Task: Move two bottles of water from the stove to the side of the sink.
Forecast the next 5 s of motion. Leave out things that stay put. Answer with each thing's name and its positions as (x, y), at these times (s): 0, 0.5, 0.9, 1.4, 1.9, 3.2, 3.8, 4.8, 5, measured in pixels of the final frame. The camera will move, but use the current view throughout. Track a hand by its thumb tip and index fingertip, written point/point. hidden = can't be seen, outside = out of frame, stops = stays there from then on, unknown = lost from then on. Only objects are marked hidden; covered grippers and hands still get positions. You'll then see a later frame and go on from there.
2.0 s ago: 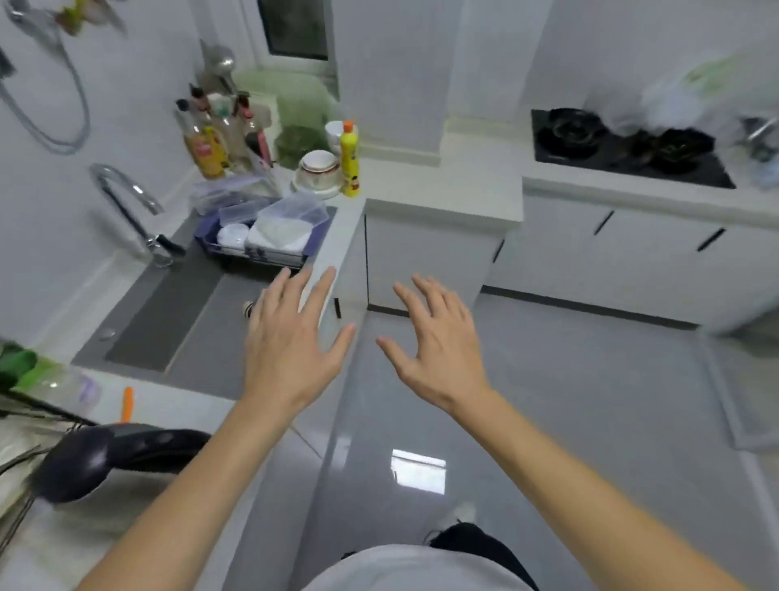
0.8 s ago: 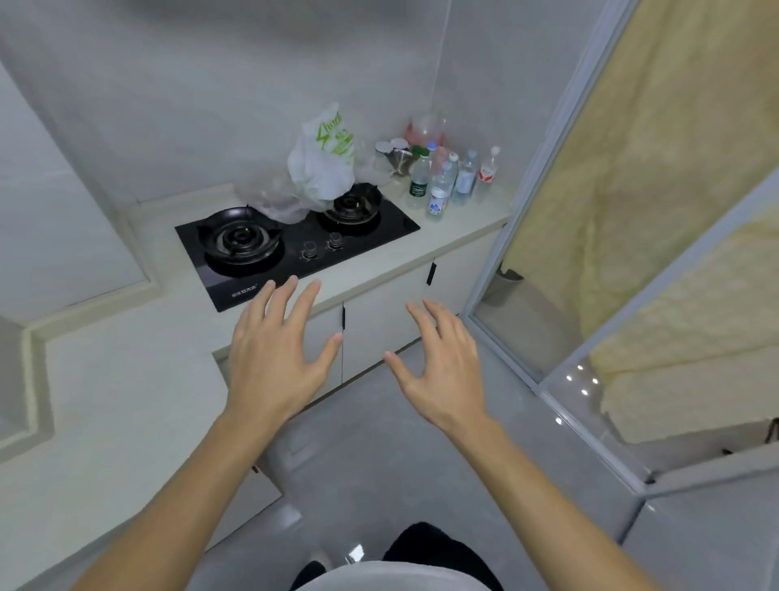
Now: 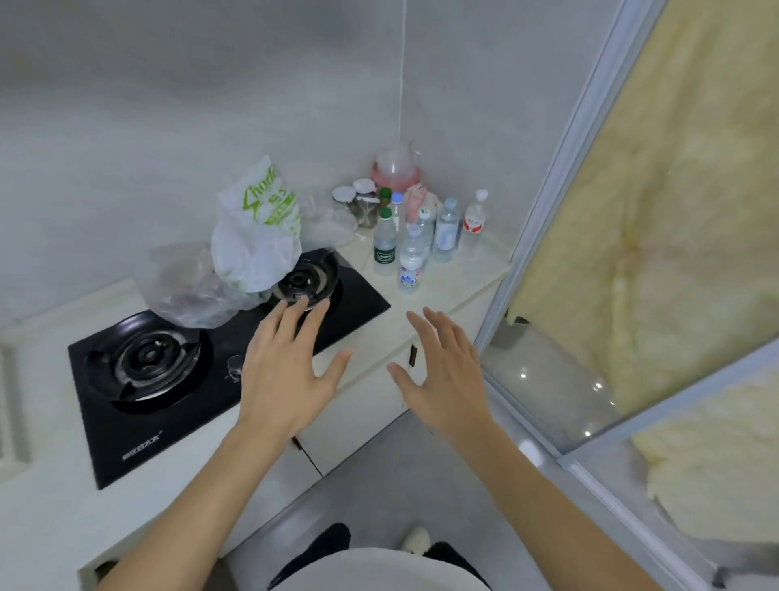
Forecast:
water bottle with pale blue cap and colorful label: (411, 260) (411, 260) (411, 260) (410, 261) (410, 262) outside hidden hidden hidden
light blue water bottle with light blue cap: (447, 230) (447, 230) (447, 230) (444, 227) (449, 238) outside hidden hidden hidden
left hand: (345, 347)/(320, 300) (409, 260)/(392, 232) (424, 234)/(405, 216) (433, 255)/(410, 243) (434, 252)/(414, 246) outside unknown
right hand: (391, 360)/(413, 312) (445, 263)/(457, 232) (454, 226)/(463, 202) (443, 231)/(448, 211) (449, 232)/(449, 210) outside unknown

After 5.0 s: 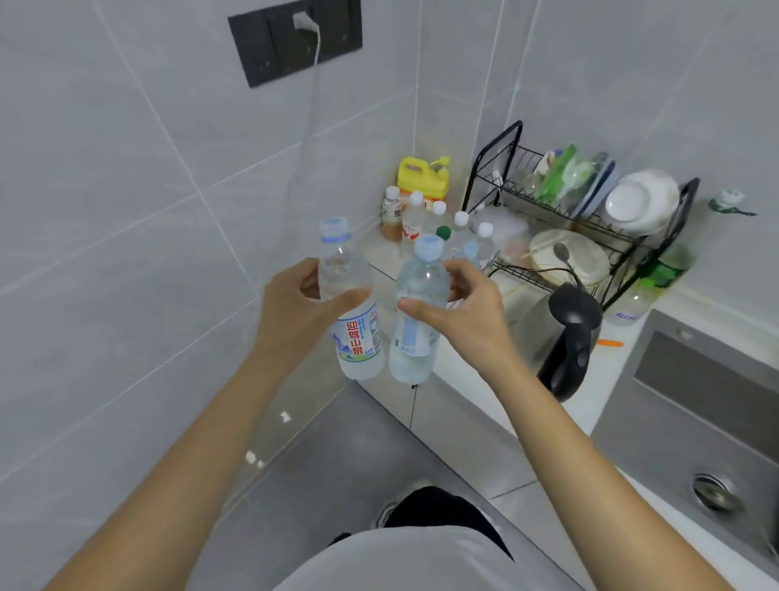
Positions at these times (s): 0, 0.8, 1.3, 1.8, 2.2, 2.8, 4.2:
water bottle with pale blue cap and colorful label: (351, 302) (376, 198) (383, 223) (385, 226) (382, 225) (390, 223) (392, 226)
light blue water bottle with light blue cap: (419, 311) (400, 202) (393, 225) (390, 224) (393, 224) (401, 221) (402, 219)
left hand: (365, 291)/(351, 275) (386, 201)/(378, 192) (389, 231)/(391, 214) (386, 229)/(393, 216) (390, 218)/(389, 213) (396, 218)/(395, 208) (400, 219)/(402, 211)
right hand: (400, 304)/(428, 275) (388, 216)/(418, 203) (384, 246)/(408, 232) (398, 230)/(409, 221) (404, 227)/(411, 219) (411, 219)/(427, 216) (411, 217)/(430, 217)

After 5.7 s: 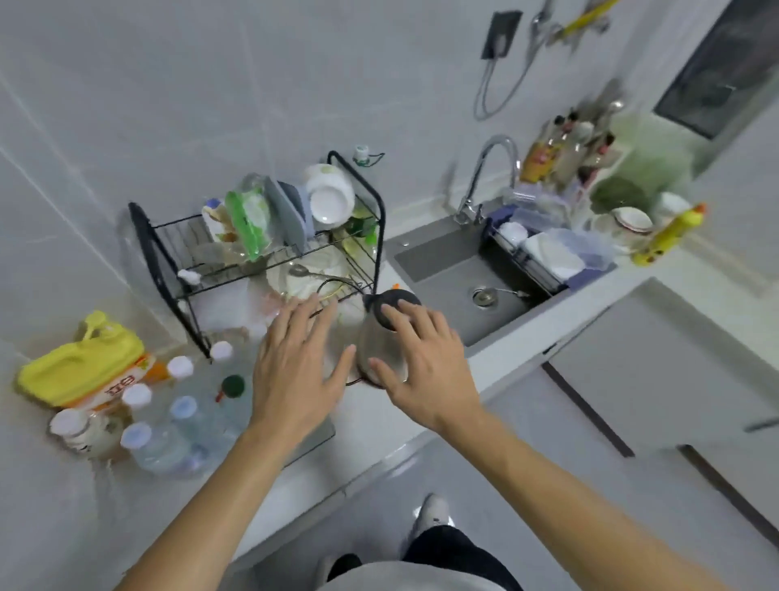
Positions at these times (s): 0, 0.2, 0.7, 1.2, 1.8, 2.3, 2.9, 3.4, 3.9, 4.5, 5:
left hand: (350, 343)/(331, 301) (483, 357)/(476, 312) outside outside outside outside outside outside outside outside outside
right hand: (373, 356)/(389, 308) (519, 373)/(544, 335) outside outside outside outside outside outside outside outside outside

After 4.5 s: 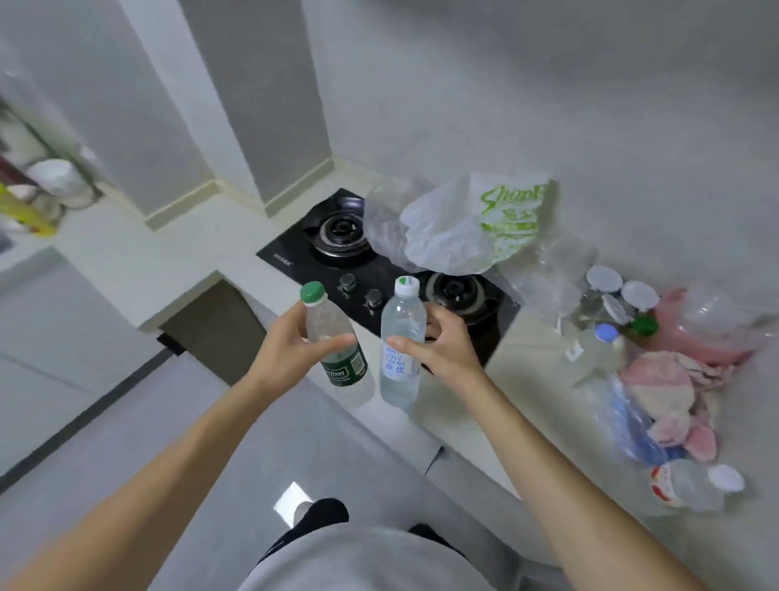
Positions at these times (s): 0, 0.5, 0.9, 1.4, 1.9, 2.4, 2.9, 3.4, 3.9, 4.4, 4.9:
water bottle with green cap and green label: (337, 346) outside outside outside outside outside outside outside outside outside outside
water bottle with white-green cap and pale blue label: (402, 344) outside outside outside outside outside outside outside outside outside outside
left hand: (352, 335)/(338, 316) outside outside outside outside outside outside outside outside outside outside
right hand: (390, 340)/(403, 315) outside outside outside outside outside outside outside outside outside outside

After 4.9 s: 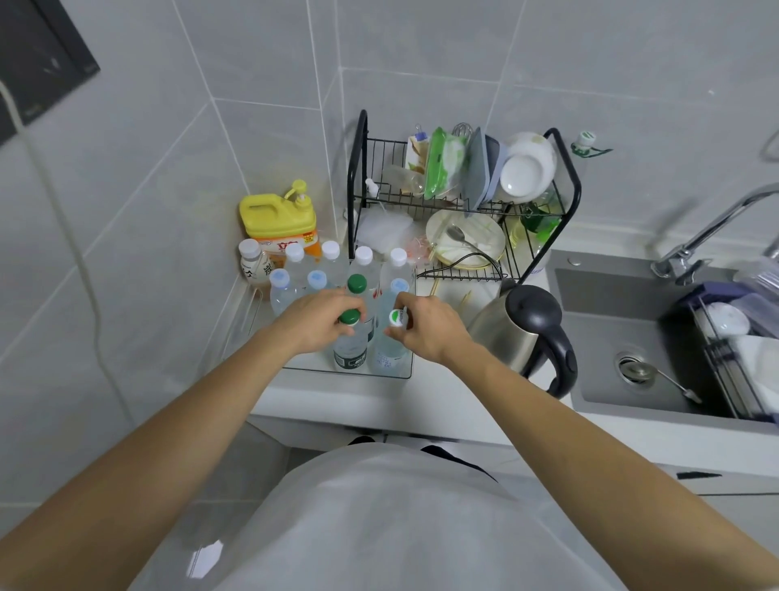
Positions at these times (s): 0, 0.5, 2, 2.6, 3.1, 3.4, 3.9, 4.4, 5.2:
left hand: (348, 329)/(359, 321) (361, 327)/(350, 312) (360, 339)/(362, 311) (484, 282)/(487, 229) outside outside unknown
right hand: (386, 327)/(399, 313) (383, 328)/(395, 314) (382, 333)/(392, 314) (493, 314)/(533, 268) outside outside unknown

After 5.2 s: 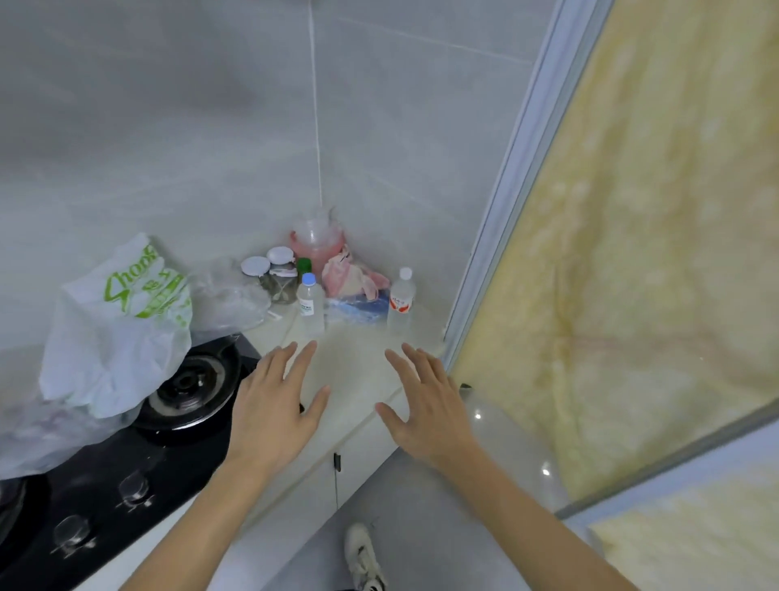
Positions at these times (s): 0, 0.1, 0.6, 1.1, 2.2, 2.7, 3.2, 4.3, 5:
clear water bottle with bright blue cap: (312, 305) (312, 305) (312, 305) (311, 300) outside hidden hidden hidden hidden
water bottle with white cap and red label: (400, 300) (400, 300) (402, 295) (399, 297) (142, 535) hidden hidden hidden hidden
left hand: (325, 388)/(309, 349) (331, 354)/(314, 326) (324, 306)/(290, 291) (326, 300)/(307, 295) outside unknown
right hand: (378, 400)/(391, 349) (387, 369)/(398, 326) (395, 305)/(416, 281) (389, 299)/(398, 287) (142, 553)/(82, 521) unknown

